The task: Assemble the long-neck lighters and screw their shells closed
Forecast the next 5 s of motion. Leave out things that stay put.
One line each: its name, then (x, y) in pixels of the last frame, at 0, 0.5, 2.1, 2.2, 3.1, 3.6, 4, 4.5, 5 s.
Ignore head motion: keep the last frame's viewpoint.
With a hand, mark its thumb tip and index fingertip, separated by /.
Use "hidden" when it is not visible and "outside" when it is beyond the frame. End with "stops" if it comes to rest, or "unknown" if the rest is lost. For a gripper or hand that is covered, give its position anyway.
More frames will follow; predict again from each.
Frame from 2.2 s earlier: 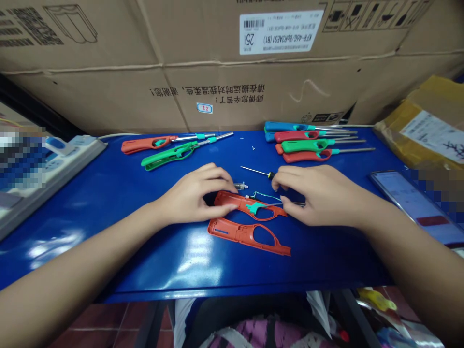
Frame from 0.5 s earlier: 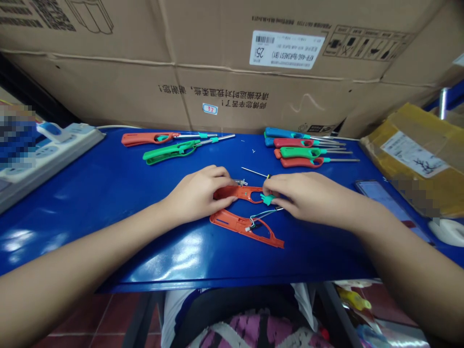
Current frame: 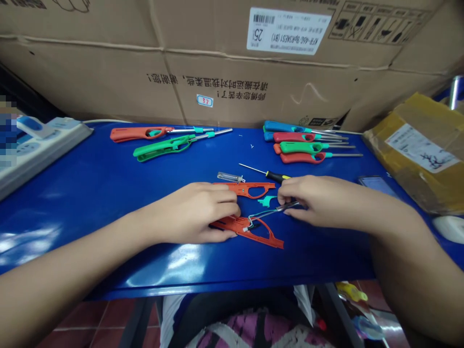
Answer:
orange lighter shell half (base): (243, 228) (242, 221) (246, 221) stops
teal plastic trigger: (266, 201) (266, 201) (266, 201) (266, 201) (266, 201) (266, 201) (266, 201) (270, 202) (284, 184)
metal lighter neck with wires and igniter: (289, 205) (292, 206) (292, 219) (295, 218) (291, 215) (296, 224) stops
left hand: (235, 237)/(236, 222) (242, 233)/(240, 210) (238, 220)/(249, 215) (237, 219)/(249, 216) (237, 221)/(247, 217) stops
right hand: (293, 208)/(291, 209) (289, 212)/(293, 212) (290, 220)/(293, 226) (288, 222)/(290, 225) (289, 220)/(287, 218) (280, 215)/(286, 212) (276, 199)/(281, 203) (278, 203)/(269, 205) (278, 194)/(275, 185)

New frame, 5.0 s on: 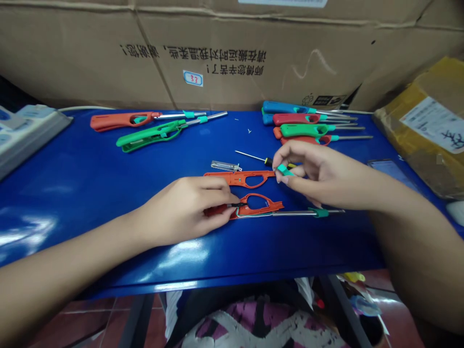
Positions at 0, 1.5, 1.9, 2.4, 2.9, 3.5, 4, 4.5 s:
orange lighter shell half (base): (241, 209) (238, 210) (238, 209) (238, 203) (232, 204) (233, 204) (236, 204) (237, 206)
teal plastic trigger: (284, 171) (250, 202) (252, 200) (248, 199) stops
metal lighter neck with wires and igniter: (299, 214) (299, 214) (299, 214) (255, 209) (258, 203) (257, 203) (261, 206) (261, 208)
right hand: (278, 182)/(275, 172) (251, 206)/(255, 197) (260, 208)/(259, 199) (256, 203)/(259, 207) (257, 195)/(257, 203) (258, 196)/(258, 205) (263, 199)/(266, 206) (264, 200)/(267, 208)

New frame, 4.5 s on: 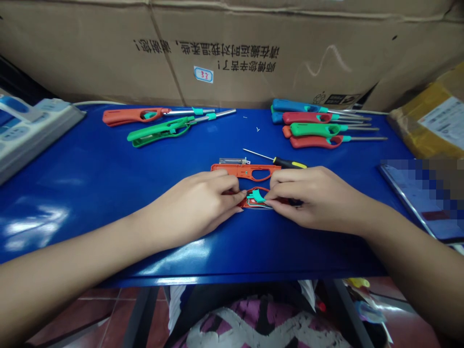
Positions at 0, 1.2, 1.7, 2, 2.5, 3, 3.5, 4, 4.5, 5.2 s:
metal lighter neck with wires and igniter: (269, 208) (269, 211) (289, 210) (294, 207) (291, 200) (293, 201) (284, 202) (293, 201) (269, 205) (299, 203)
left hand: (244, 208)/(241, 203) (244, 209)/(252, 200) (246, 210)/(256, 198) (245, 209)/(254, 198) (249, 210)/(249, 202) (249, 210)/(246, 203) (249, 211)/(251, 202) (247, 211)/(254, 201) (246, 211)/(254, 201) (248, 213)/(245, 205)
right hand: (272, 200)/(275, 207) (280, 207)/(276, 215) (280, 201)/(293, 201) (301, 208)/(303, 211) (297, 196)/(304, 209) (294, 199)/(297, 205) (285, 200)/(295, 205) (279, 206)/(279, 204) (275, 209)/(274, 215) (275, 203)/(273, 210)

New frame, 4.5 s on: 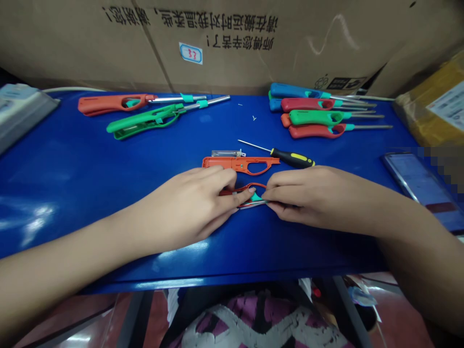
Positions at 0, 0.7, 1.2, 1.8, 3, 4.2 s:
orange lighter shell half (base): (244, 199) (245, 201) (243, 202) (236, 193) stops
teal plastic trigger: (256, 197) (256, 199) (259, 200) (251, 189) (258, 190) (258, 190)
metal lighter neck with wires and igniter: (265, 201) (298, 199) (277, 202) (274, 199) hidden hidden
clear gas tank: (228, 154) (228, 154) (228, 154) (227, 154) (240, 164) (236, 181)
left hand: (240, 209)/(250, 197) (243, 211)/(240, 202) (238, 209)/(246, 200) (214, 163)/(212, 158) (230, 166)/(238, 159) (228, 185)/(240, 178)
right hand: (272, 206)/(271, 211) (272, 200)/(270, 207) (262, 207)/(254, 206) (261, 207)/(262, 207) (259, 196)/(264, 201) (261, 187)/(259, 190)

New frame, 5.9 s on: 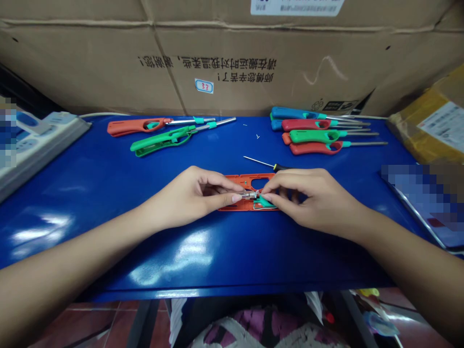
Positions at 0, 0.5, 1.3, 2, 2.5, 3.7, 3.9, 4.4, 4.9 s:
clear gas tank: (245, 195) (245, 197) (245, 196) (245, 196) (245, 195) (233, 203) stops
left hand: (244, 199)/(248, 195) (246, 202)/(252, 198) (245, 201)/(252, 197) (245, 201)/(251, 198) (245, 199)/(252, 195) (233, 206)/(243, 202) (230, 207)/(239, 203) (232, 202)/(241, 201) (234, 204)/(241, 202)
right hand: (270, 196)/(264, 199) (269, 197)/(260, 200) (268, 195)/(260, 199) (264, 194)/(259, 198) (263, 194)/(259, 197) (263, 202)/(256, 200) (262, 204)/(253, 202) (264, 225)/(242, 205) (267, 227)/(243, 202)

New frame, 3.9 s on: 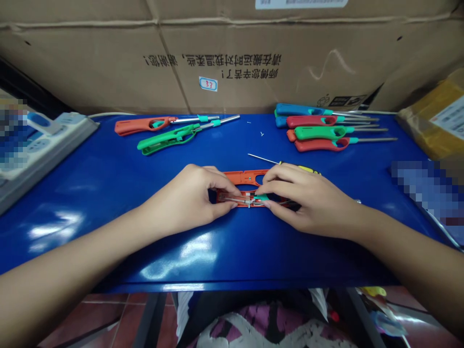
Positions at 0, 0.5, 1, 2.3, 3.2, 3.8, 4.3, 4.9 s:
orange lighter shell half (cover): (248, 177) (248, 177) (248, 177) (248, 177) (249, 168) (256, 192) (254, 195) (254, 196)
orange lighter shell half (base): (248, 201) (248, 201) (248, 200) (261, 197) (255, 200) (255, 200) (255, 203) (254, 204)
metal lighter neck with wires and igniter: hidden hidden hidden (311, 195) (296, 199) (296, 199) (302, 199) hidden
left hand: (236, 203)/(244, 199) (238, 199)/(246, 198) (240, 201)/(246, 199) (246, 206)/(260, 200) (229, 175)/(239, 159) (244, 206)/(249, 190) (238, 206)/(243, 191) (240, 206)/(235, 198)
right hand: (268, 201)/(258, 199) (269, 222)/(247, 202) (273, 223)/(248, 199) (290, 193)/(287, 198) (278, 174)/(281, 174) (277, 200)/(269, 181) (275, 202)/(267, 189) (274, 202)/(266, 190)

